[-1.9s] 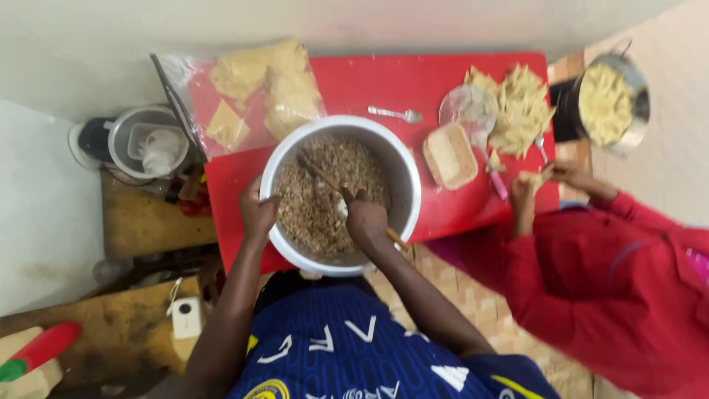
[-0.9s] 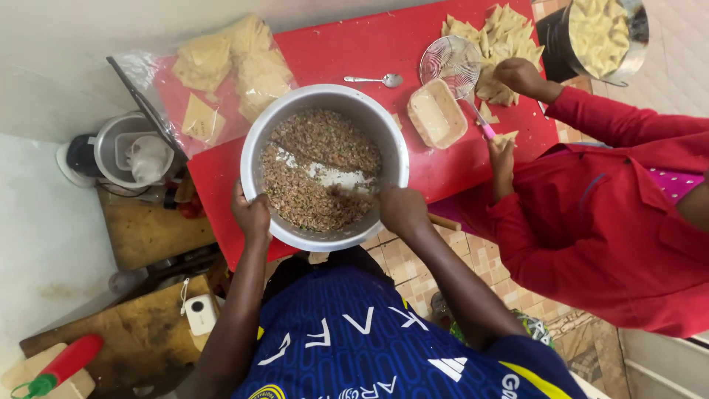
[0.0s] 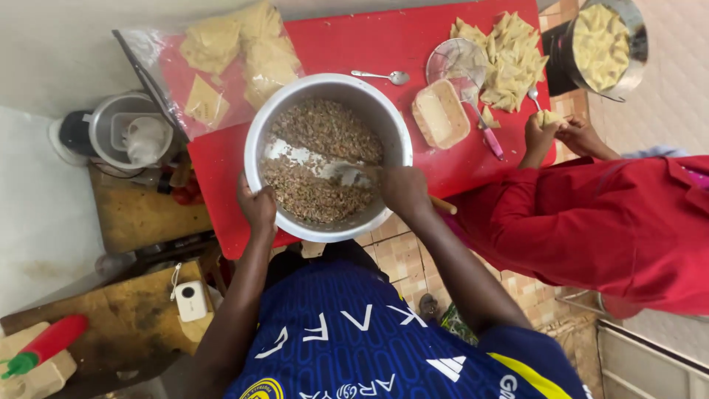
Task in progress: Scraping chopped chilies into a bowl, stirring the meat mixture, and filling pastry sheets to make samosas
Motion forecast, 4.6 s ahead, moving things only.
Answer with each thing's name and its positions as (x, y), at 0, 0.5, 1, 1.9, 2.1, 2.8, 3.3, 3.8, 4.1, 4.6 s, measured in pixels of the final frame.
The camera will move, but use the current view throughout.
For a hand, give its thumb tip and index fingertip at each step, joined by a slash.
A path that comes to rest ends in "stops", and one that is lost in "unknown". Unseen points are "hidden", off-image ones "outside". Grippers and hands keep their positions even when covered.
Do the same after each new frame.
wooden spoon: (379, 177) (382, 189) (423, 204) (580, 55) (560, 65) (521, 75) (518, 71) (482, 79) stops
beige tray of flour paste: (441, 114) (441, 114) (441, 114) (441, 114) (441, 114) (441, 114) (441, 114) (451, 115) (453, 118) (459, 174)
left hand: (274, 193)/(253, 165) (272, 190)/(255, 166) (277, 192)/(260, 162) (443, 165)/(457, 151) (450, 169)/(465, 161) (441, 159)/(451, 151) (430, 157)/(443, 147) (376, 181)/(379, 165) (342, 175)/(349, 164) (279, 187)/(247, 166)
right hand: (393, 184)/(392, 190) (414, 215)/(405, 200) (428, 224)/(426, 216) (518, 105)/(529, 105) (513, 105)/(515, 105) (477, 112)/(485, 108) (478, 109)/(486, 108) (465, 137)/(458, 147) (456, 146)/(451, 151) (440, 201)/(436, 206)

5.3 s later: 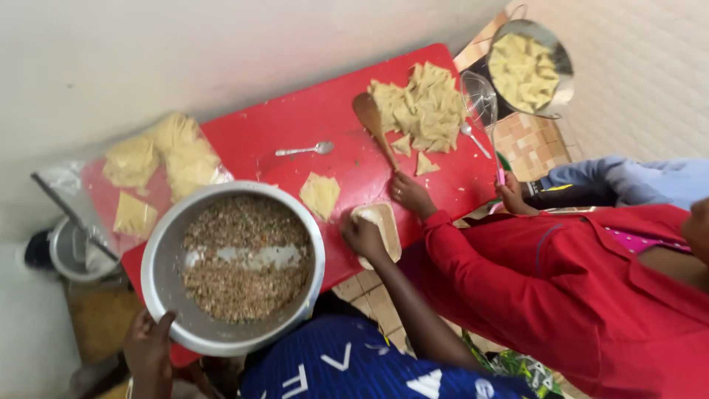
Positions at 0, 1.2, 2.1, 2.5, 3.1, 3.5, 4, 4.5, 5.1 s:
beige tray of flour paste: (379, 231) (366, 239) stops
small stack of pastry sheets: (320, 194) (318, 178) (250, 249) (225, 253) (216, 265) (224, 267) (235, 282) (299, 245) (313, 224)
left hand: (173, 308)/(163, 303) (248, 257)/(244, 233) (259, 261)/(262, 248) (246, 256)/(248, 234) (241, 258)/(247, 234) (248, 262)/(255, 234) (256, 263)/(267, 239) (274, 250)/(266, 219) (152, 297)/(141, 293)
right hand: (342, 222)/(347, 226) (314, 189)/(330, 177) (264, 246)/(257, 220) (261, 276)/(264, 267) (244, 278)/(250, 273) (256, 259)/(258, 257) (277, 263)/(277, 248) (332, 240)/(335, 236) (322, 245)/(329, 242)

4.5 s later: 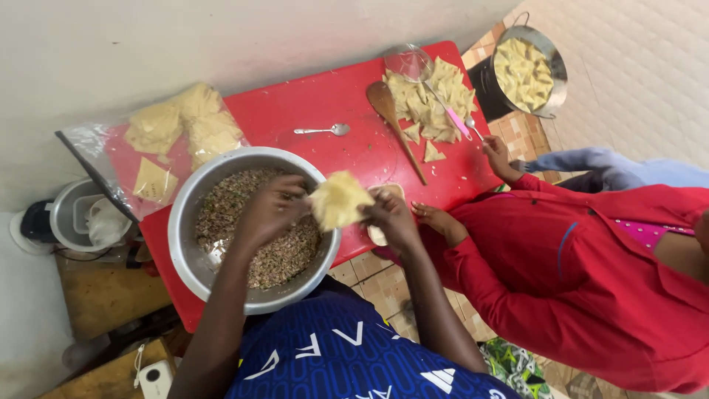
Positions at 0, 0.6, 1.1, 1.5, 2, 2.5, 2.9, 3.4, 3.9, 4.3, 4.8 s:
large metal pot of minced meat: (254, 229) (243, 236) (234, 238) (234, 238) (234, 238) (237, 230) (242, 225) (233, 230) stops
small metal spoon: (322, 131) (322, 131) (322, 131) (322, 131) (308, 142) (292, 120) hidden hidden hidden hidden hidden
pastry sheet samosa wrapper: hidden hidden hidden hidden hidden hidden hidden hidden hidden (318, 154) (303, 192)
left hand: (313, 207)/(302, 181) (177, 258)/(165, 255) (150, 253)/(114, 239) (155, 259)/(125, 242) (165, 282)/(133, 271) (174, 273)/(150, 267) (175, 258)/(156, 250) (153, 249)/(122, 241) (165, 243)/(139, 234) (284, 219)/(286, 206) (298, 206)/(291, 175)
right hand: (360, 206)/(363, 203) (337, 221)/(342, 220) (342, 217)/(335, 202) (338, 198)/(336, 206) (317, 135)/(317, 128) (324, 115)/(324, 121) (287, 253)/(295, 247) (342, 219)/(333, 215) (334, 214)/(336, 217) (332, 160)/(324, 153) (325, 179)/(323, 168)

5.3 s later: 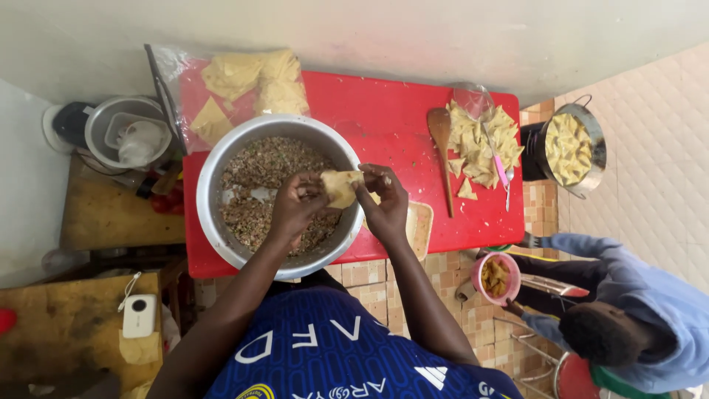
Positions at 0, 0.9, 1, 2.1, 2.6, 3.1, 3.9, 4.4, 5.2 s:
small metal spoon: hidden hidden hidden hidden (310, 200) (307, 240) (308, 202) (295, 214) (265, 242)
pastry sheet samosa wrapper: (340, 187) (307, 214) (304, 209) (262, 196) (229, 200) (225, 204) (252, 211) (267, 209) (287, 194)
left hand: (327, 191)/(317, 175) (320, 275)/(321, 181) (325, 243)/(321, 183) (256, 233)/(252, 178) (246, 229)/(232, 172) (242, 229)/(227, 176) (266, 228)/(256, 189) (283, 233)/(267, 185) (297, 219)/(299, 206)
right hand: (353, 185)/(363, 168) (321, 186)/(324, 185) (318, 187)/(321, 180) (288, 211)/(300, 199) (311, 217)/(316, 218) (321, 237)/(321, 239) (321, 193)/(324, 199) (271, 192)/(277, 162) (292, 232)/(270, 203)

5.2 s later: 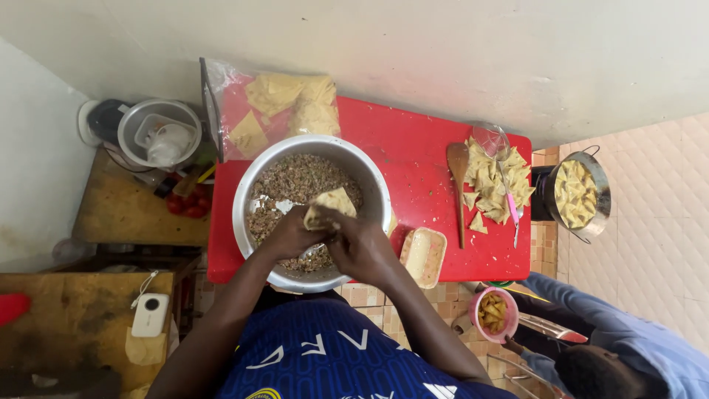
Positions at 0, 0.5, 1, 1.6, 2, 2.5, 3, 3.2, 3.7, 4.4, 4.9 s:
pastry sheet samosa wrapper: (330, 208) (328, 223) (369, 219) (391, 211) (385, 216) (409, 242) (392, 202) (398, 213) (426, 206) (419, 166) (419, 166)
left hand: (333, 232)/(336, 220) (349, 244)/(353, 221) (379, 221)/(376, 220) (398, 215)/(391, 205) (401, 217)/(393, 210) (413, 254)/(419, 228) (384, 194)/(386, 190) (400, 209)/(393, 186) (420, 180)/(425, 191) (424, 136)/(400, 126) (393, 164)/(386, 162)
right hand: (335, 244)/(319, 215) (346, 225)/(342, 206) (373, 229)/(389, 209) (403, 278)/(415, 264) (395, 269)/(412, 266) (462, 258)/(479, 246) (391, 224)/(403, 227) (387, 231)/(424, 206) (434, 223)/(468, 211) (393, 233)/(396, 217) (390, 224)/(391, 211)

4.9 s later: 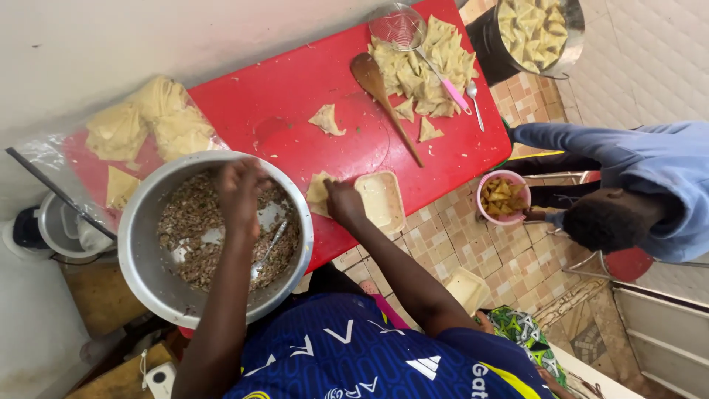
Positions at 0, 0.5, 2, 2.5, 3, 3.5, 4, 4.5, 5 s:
pastry sheet samosa wrapper: hidden (301, 184) (272, 218) (262, 215) (270, 216) (268, 212) (238, 217) (243, 263) (191, 266)
left hand: (258, 164)/(253, 163) (298, 196)/(300, 181) (265, 223)/(254, 213) (251, 219)/(237, 202) (254, 212)/(254, 205) (242, 213)/(240, 205) (249, 214)/(215, 194) (280, 291)/(243, 210) (212, 299)/(186, 243)
right hand: (330, 197)/(325, 182) (330, 183)/(332, 172) (271, 215)/(276, 201) (272, 213)/(273, 194) (280, 211)/(280, 194) (291, 206)/(292, 190) (253, 229)/(252, 220) (220, 239)/(215, 227) (247, 262)/(260, 242)

